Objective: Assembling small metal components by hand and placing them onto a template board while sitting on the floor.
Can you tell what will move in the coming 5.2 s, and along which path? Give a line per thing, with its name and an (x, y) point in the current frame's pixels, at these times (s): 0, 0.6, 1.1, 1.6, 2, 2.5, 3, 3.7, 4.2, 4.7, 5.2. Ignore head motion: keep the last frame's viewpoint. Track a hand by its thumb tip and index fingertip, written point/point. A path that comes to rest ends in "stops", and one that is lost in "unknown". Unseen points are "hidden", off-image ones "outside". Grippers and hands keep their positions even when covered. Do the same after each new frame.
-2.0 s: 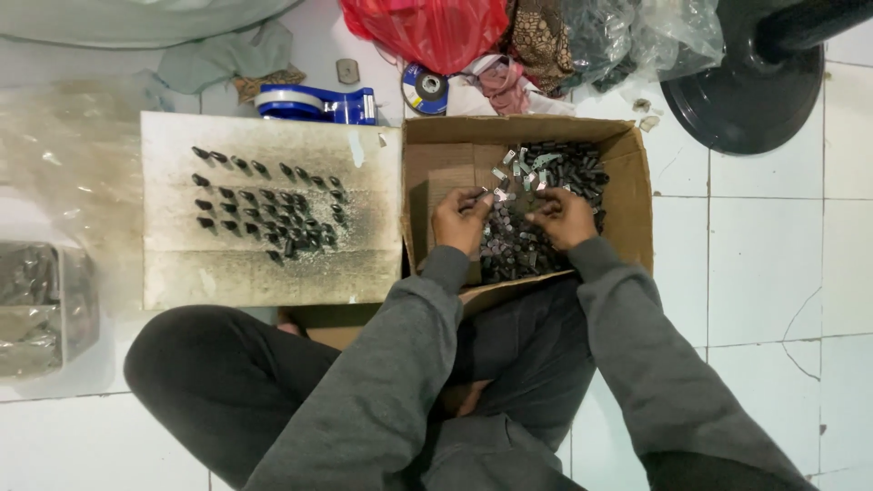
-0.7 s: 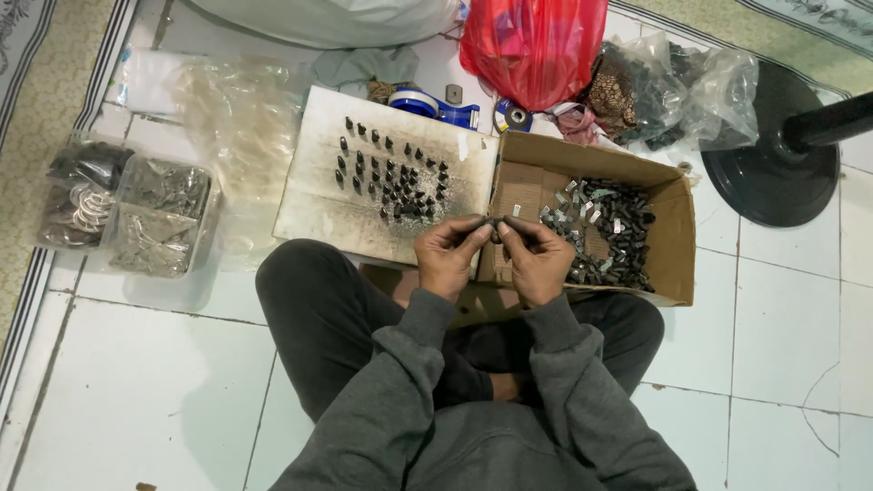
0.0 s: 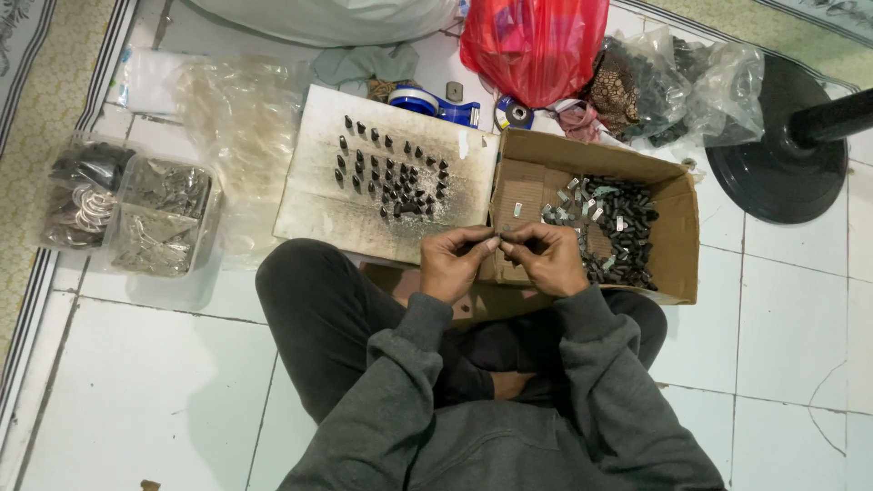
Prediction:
small black metal piece: (499, 237) (501, 240) (482, 240) (408, 235) (395, 227) hidden hidden hidden hidden hidden hidden
small silver metal clip: (496, 237) (498, 238) (479, 238) hidden hidden hidden hidden hidden hidden hidden hidden
small black metal piece: hidden hidden hidden hidden hidden hidden (604, 227) (592, 223) (588, 226) (583, 228) (578, 230)
left hand: (497, 241)/(489, 231) (497, 241)/(489, 230) (473, 243)/(472, 234) (398, 252)/(372, 233) (392, 251)/(386, 243) (432, 254)/(421, 244) (546, 241)/(543, 230) (550, 216)/(546, 204) (570, 201)/(569, 188) (594, 195)/(603, 188) (560, 213)/(564, 199)
right hand: (505, 246)/(507, 239) (506, 248)/(509, 235) (485, 245)/(487, 237) (420, 239)/(423, 236) (415, 245)/(427, 252) (459, 264)/(466, 263) (600, 236)/(601, 228) (593, 231)/(590, 226) (573, 236)/(572, 224) (578, 242)/(580, 237) (578, 233)/(575, 226)

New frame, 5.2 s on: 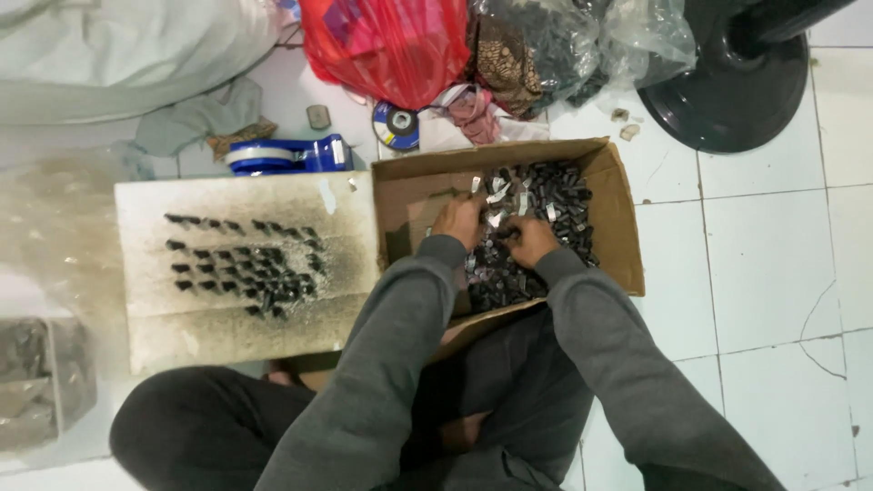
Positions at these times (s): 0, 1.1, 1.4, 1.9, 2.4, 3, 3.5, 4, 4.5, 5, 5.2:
small black metal piece: (509, 235) (420, 335) (402, 348) (385, 375) (381, 377) (374, 367) (293, 360) (284, 342) hidden hidden hidden
small silver metal clip: (486, 199) (408, 339) (385, 371) (380, 375) (378, 378) (371, 367) hidden hidden hidden hidden hidden
left hand: (480, 224)/(484, 205) (403, 352)/(396, 331) (386, 382)/(372, 363) (374, 390)/(359, 380) (373, 391)/(362, 377) (359, 387)/(355, 372) (284, 386)/(282, 381) (295, 378)/(297, 372) (382, 366)/(378, 360) (454, 278)/(451, 264) (465, 250)/(461, 239)
right hand: (508, 239)/(505, 229) (432, 338)/(436, 327) (409, 355)/(416, 342) (390, 369)/(396, 360) (395, 378)/(396, 365) (387, 362)/(390, 345) (310, 356)/(306, 344) (318, 349)/(308, 347) (409, 334)/(411, 321) (492, 221)/(494, 213) (483, 222)/(481, 211)

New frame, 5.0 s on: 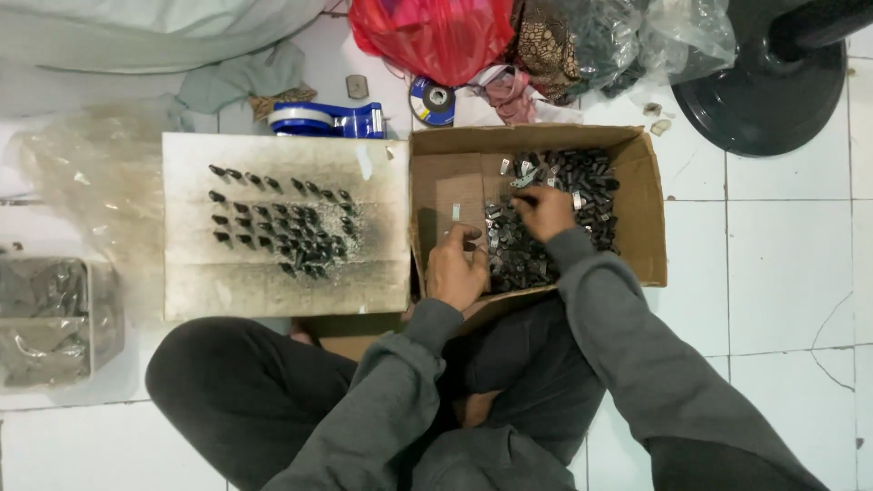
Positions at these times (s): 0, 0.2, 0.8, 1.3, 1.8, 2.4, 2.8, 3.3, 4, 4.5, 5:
small black metal piece: (522, 199) (506, 200) (548, 222) (541, 218) (538, 220) (406, 287) (402, 297) (401, 304) (402, 294) (374, 318) (312, 309)
small silver metal clip: hidden hidden hidden (520, 198) (461, 236) (400, 280) (389, 306) (397, 304) (397, 291) (371, 318) hidden
left hand: (480, 249)/(478, 236) (490, 225)/(487, 215) (519, 176)/(512, 174) (517, 197)/(510, 187) (457, 247)/(450, 233) (394, 292)/(386, 278) (392, 315)/(376, 304) (398, 315)/(381, 306) (384, 305)/(373, 291) (360, 330)/(350, 323) (299, 338)/(299, 337)
right hand: (516, 202)/(518, 195) (505, 204)/(504, 194) (548, 230)/(548, 223) (540, 221)/(541, 215) (535, 225)/(543, 217) (413, 291)/(423, 276) (410, 300)/(415, 291) (417, 302)/(413, 296) (419, 288)/(414, 279) (387, 312)/(391, 306) (333, 313)/(340, 318)

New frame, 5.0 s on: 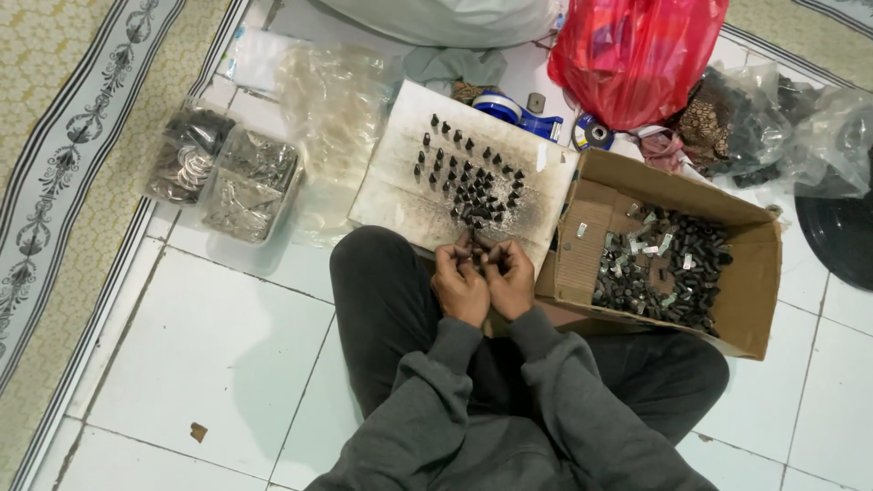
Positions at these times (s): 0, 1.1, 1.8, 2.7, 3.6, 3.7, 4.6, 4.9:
small black metal piece: hidden hidden (653, 221) (689, 245) (641, 238) (626, 241) (578, 258) (576, 264)
small silver metal clip: hidden hidden hidden hidden (609, 221) (598, 228) (575, 257) (573, 263)
left hand: (459, 260)/(463, 258) (520, 274)/(517, 266) (622, 247)/(618, 239) (658, 219)/(648, 221) (608, 222)/(599, 217) (597, 229)/(589, 223) (576, 262)/(565, 249) (576, 265)/(570, 253)
right hand: (484, 256)/(491, 260) (521, 276)/(532, 292) (649, 221)/(654, 218) (688, 247)/(692, 245) (637, 244)/(644, 238) (626, 246)/(633, 239) (584, 265)/(591, 260) (580, 272)/(584, 265)

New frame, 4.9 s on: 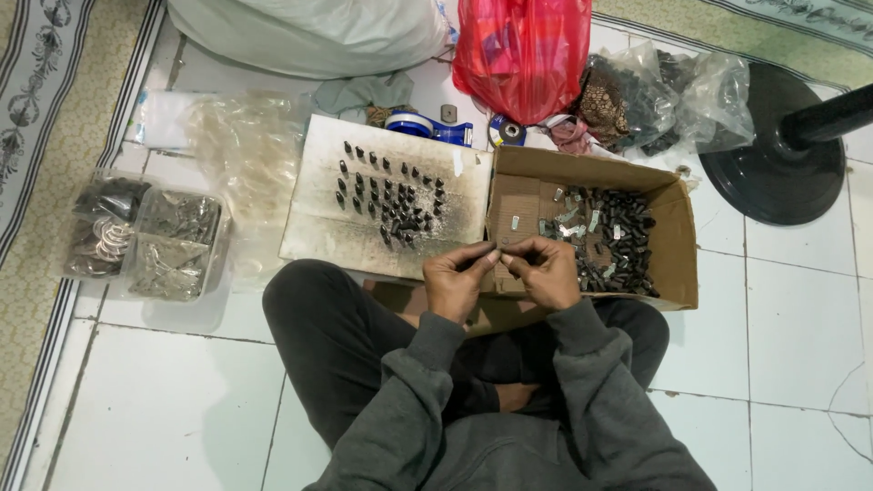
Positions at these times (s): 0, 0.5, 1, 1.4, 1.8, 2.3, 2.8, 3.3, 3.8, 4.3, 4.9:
small black metal piece: (498, 251) (486, 250) (429, 258) (416, 247) (423, 248) hidden hidden hidden hidden hidden hidden
small silver metal clip: (495, 251) (482, 248) (427, 258) hidden hidden hidden hidden hidden hidden hidden hidden
small black metal piece: hidden hidden hidden hidden hidden hidden hidden (565, 226) (584, 216) (587, 210) (503, 241)
small silver metal clip: hidden hidden hidden hidden hidden hidden hidden hidden hidden (567, 199) (486, 238)
left hand: (496, 252)/(489, 242) (482, 251)/(472, 243) (420, 267)/(415, 254) (412, 273)/(415, 273) (414, 277)/(417, 274) (489, 260)/(492, 256) (511, 210)/(515, 205) (545, 214)/(542, 205) (546, 215)/(544, 216) (569, 206)/(566, 192) (482, 243)/(478, 236)
right hand: (505, 258)/(507, 250) (496, 255)/(496, 248) (438, 263)/(440, 253) (439, 259)/(445, 258) (440, 263)/(445, 264) (514, 265)/(518, 257) (505, 240)/(503, 232) (565, 230)/(566, 225) (585, 218)/(588, 216) (587, 214)/(592, 209) (507, 247)/(513, 238)

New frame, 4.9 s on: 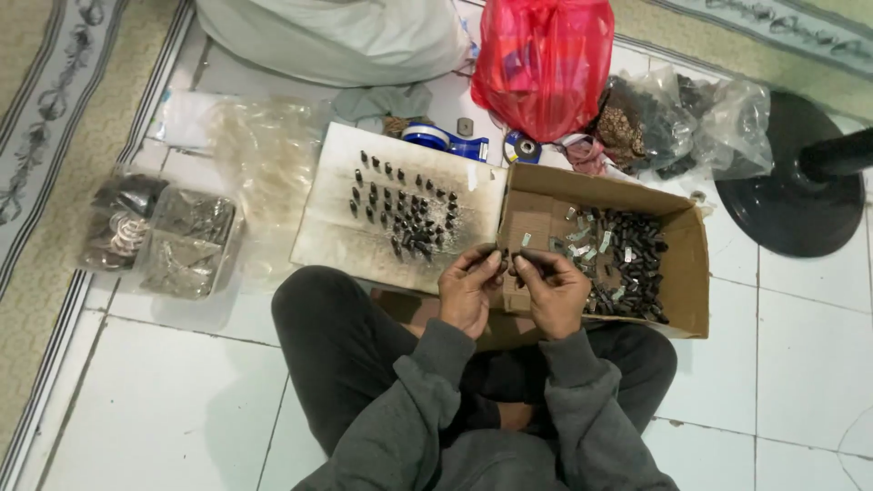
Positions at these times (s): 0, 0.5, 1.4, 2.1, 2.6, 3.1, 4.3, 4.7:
small black metal piece: (516, 256) (511, 258) (494, 265) (420, 276) (420, 269) hidden hidden hidden
left hand: (495, 257)/(491, 250) (502, 264)/(492, 252) (489, 269)/(483, 259) (410, 285)/(409, 276) (412, 287)/(417, 282) (469, 283)/(472, 279) (562, 229)/(559, 215) (579, 222)/(583, 215)
right hand: (520, 262)/(526, 254) (514, 262)/(521, 256) (505, 273)/(506, 261) (430, 277)/(434, 270) (431, 283)/(438, 288) (488, 291)/(488, 284) (602, 237)/(603, 234) (600, 231)/(603, 230)

